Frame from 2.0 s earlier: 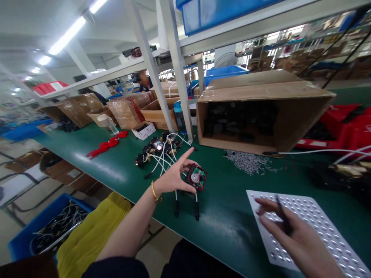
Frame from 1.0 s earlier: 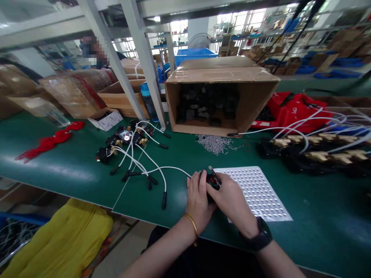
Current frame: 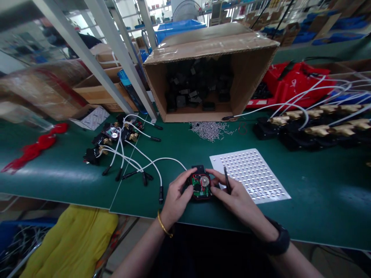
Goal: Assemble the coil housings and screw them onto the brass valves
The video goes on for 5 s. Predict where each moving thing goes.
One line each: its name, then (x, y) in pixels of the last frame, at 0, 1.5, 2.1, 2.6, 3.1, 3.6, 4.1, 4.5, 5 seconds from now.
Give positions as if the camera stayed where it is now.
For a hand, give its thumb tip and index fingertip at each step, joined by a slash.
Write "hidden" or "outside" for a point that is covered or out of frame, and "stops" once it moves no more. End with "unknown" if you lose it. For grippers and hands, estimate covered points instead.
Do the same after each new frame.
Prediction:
black actuator housing with brass valve and white cable: (201, 185) (199, 190) (199, 186) (200, 182) (218, 197) (217, 195) (217, 195) (212, 182) (207, 179)
black tweezers: (227, 180) (209, 175) (210, 167) (213, 167) (265, 174) (255, 176) (256, 175) (255, 175) (245, 183)
left hand: (193, 185)/(195, 170) (196, 179)/(196, 179) (209, 205)/(197, 171) (211, 204)/(195, 165) (226, 216)/(227, 194) (224, 207)/(225, 174) (224, 206)/(225, 174) (222, 206)/(211, 170) (220, 197)/(201, 167)
right hand: (211, 186)/(206, 171) (208, 179)/(210, 180) (208, 174)/(211, 177) (209, 170)/(212, 175) (272, 162)/(249, 175) (237, 170)/(239, 173) (235, 172)/(237, 176) (236, 172)/(242, 174) (233, 179)/(235, 181)

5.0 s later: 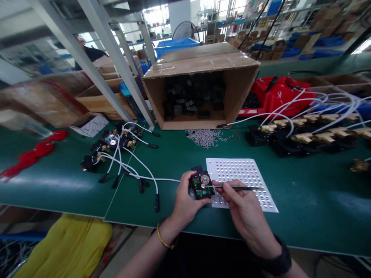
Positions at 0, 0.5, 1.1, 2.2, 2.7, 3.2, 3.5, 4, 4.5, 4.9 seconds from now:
black actuator housing with brass valve and white cable: (201, 185) (202, 183) (202, 183) (202, 184) (202, 179) (202, 180) (203, 181) (212, 185) (194, 178) (193, 180)
black tweezers: (235, 188) (235, 190) (233, 189) (234, 185) (219, 134) (210, 106) (212, 122) (219, 170) (214, 176) (212, 178)
black plastic housing cover: hidden hidden hidden hidden (198, 108) (204, 110) (223, 157) (211, 179) (194, 176) (192, 180)
left hand: (213, 202)/(196, 173) (214, 202)/(196, 173) (212, 200)/(195, 173) (209, 199)/(197, 179) (202, 190)/(200, 175) unknown
right hand: (224, 183)/(226, 186) (222, 185)/(224, 187) (218, 185)/(221, 187) (218, 181)/(219, 182) unknown

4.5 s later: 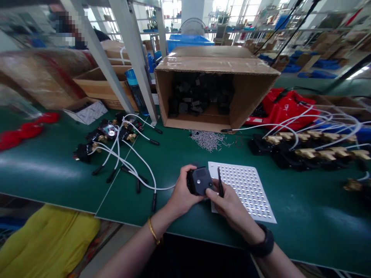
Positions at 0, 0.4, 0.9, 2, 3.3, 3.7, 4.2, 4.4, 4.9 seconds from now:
black tweezers: (220, 182) (219, 185) (218, 184) (219, 142) (220, 146) (220, 154) (211, 163) (210, 171) (209, 175)
left hand: (208, 198)/(195, 170) (192, 173)/(195, 169) (190, 174)/(193, 170) (212, 148)/(208, 148) (186, 174)/(183, 173) (189, 178)/(190, 179) (188, 180)/(194, 181) (188, 191)/(194, 179) (195, 194)/(195, 177)
right hand: (205, 189)/(202, 181) (203, 192)/(201, 182) (202, 190)/(201, 181) (220, 149)/(220, 148) (217, 151)/(217, 150) (215, 158)/(212, 159) (207, 171)/(203, 172) (209, 173)/(202, 175) (213, 177)/(205, 176)

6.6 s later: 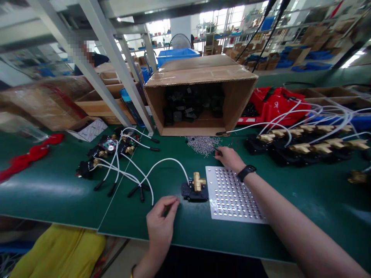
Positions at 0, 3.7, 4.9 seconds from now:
black actuator housing with brass valve and white cable: (87, 168) (121, 169) (202, 204)
left hand: (177, 201)/(177, 200) (96, 158)/(109, 166) (211, 220)/(199, 188)

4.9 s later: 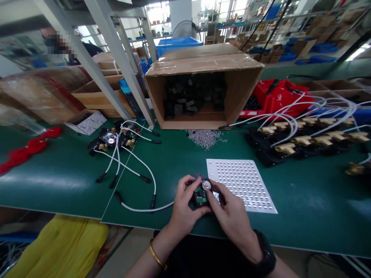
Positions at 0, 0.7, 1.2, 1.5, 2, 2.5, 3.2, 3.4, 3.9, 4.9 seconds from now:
black actuator housing with brass valve and white cable: (203, 194) (213, 211) (215, 206) (214, 206) (213, 206) (200, 184) (199, 182) stops
black tweezers: hidden (252, 188) (245, 184) (245, 184) (245, 184) (248, 184) (231, 185) (231, 185) (230, 182) (228, 179)
left hand: (212, 209)/(201, 179) (220, 235)/(220, 206) (224, 220)/(224, 194) (223, 219)/(223, 196) (223, 219)/(224, 189) (211, 205)/(196, 174) (210, 199)/(193, 172) (210, 199)/(193, 172) (209, 198)/(193, 172) (206, 197)/(185, 169)
right hand: (208, 192)/(205, 181) (236, 183)/(235, 185) (229, 179)/(229, 182) (230, 180)/(229, 183) (229, 179)/(230, 183) (235, 180)/(237, 180) (218, 183)/(218, 182) (216, 183)/(217, 182) (215, 181)/(216, 181) (212, 179)/(214, 179)

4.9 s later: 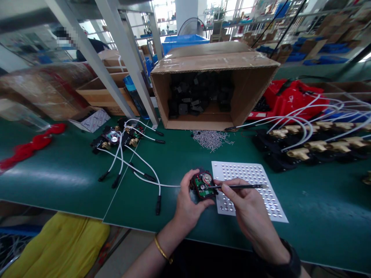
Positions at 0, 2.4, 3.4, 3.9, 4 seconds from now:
black actuator housing with brass valve and white cable: (203, 185) hidden (221, 195) (209, 189) (203, 183)
black tweezers: (239, 186) (256, 153) (238, 178) (231, 181) (228, 182)
black plastic housing cover: hidden (243, 152) (234, 192) (217, 189) (214, 183)
right hand: (222, 185)/(223, 184) (246, 160)/(249, 143) (236, 185)/(227, 177) (214, 195)/(215, 173) (214, 190)/(212, 178)

